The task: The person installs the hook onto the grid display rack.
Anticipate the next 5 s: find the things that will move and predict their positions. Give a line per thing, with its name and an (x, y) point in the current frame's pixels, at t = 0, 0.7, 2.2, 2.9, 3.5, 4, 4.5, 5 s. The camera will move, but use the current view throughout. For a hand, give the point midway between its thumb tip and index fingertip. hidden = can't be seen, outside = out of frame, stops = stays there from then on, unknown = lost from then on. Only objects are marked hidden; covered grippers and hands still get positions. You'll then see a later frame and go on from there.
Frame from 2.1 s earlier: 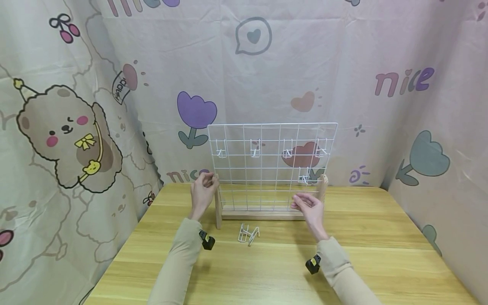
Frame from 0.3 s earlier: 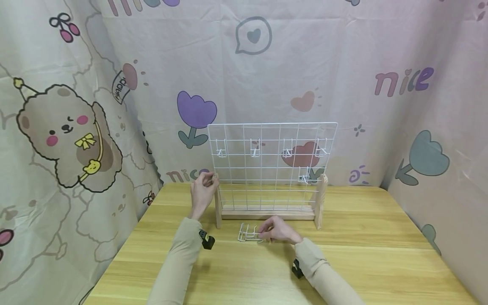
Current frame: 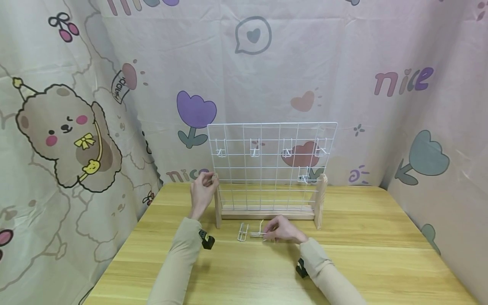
white wire hook: (259, 233) (269, 239) (270, 237) (269, 237) (270, 237) (269, 238) (269, 237) (267, 234)
right hand: (260, 240) (270, 239) (266, 235) (267, 238) stops

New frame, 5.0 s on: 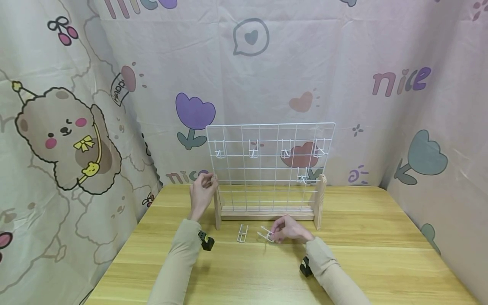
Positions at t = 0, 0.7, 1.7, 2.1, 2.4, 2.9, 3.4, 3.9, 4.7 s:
white wire hook: (267, 235) (265, 223) (266, 203) (269, 193) (268, 187) (268, 180) (267, 175) stops
right hand: (267, 240) (263, 230) (264, 210) (265, 199) (265, 194) (264, 187) (264, 183) stops

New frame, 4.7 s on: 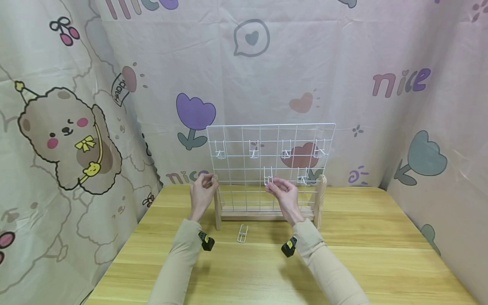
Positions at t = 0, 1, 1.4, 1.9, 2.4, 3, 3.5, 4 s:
white wire hook: (242, 233) (242, 233) (242, 233) (242, 233) (242, 234) (254, 238) (267, 241) (267, 241)
right hand: (266, 183) (266, 185) (266, 186) (251, 210) (235, 227) (248, 231) (263, 237) (266, 243)

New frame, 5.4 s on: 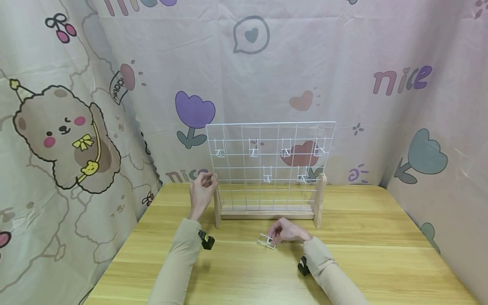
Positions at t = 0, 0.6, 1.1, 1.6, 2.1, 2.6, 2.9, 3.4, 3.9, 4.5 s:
white wire hook: (268, 241) (267, 241) (267, 241) (265, 239) (260, 233) (256, 227) (253, 220) (255, 212) (257, 205) (252, 197)
right hand: (267, 245) (268, 246) (268, 246) (266, 244) (260, 239) (254, 234) (250, 227) (251, 217) (253, 211) (248, 202)

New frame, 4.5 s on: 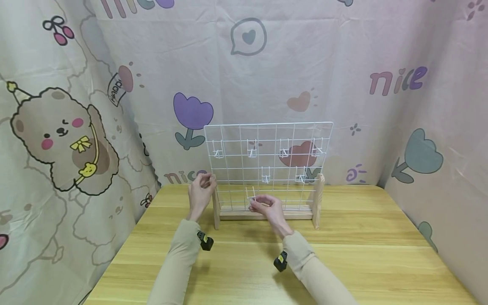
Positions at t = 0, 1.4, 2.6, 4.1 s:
white wire hook: (251, 197) (238, 179) stops
right hand: (246, 203) (231, 185) (230, 184) (290, 213)

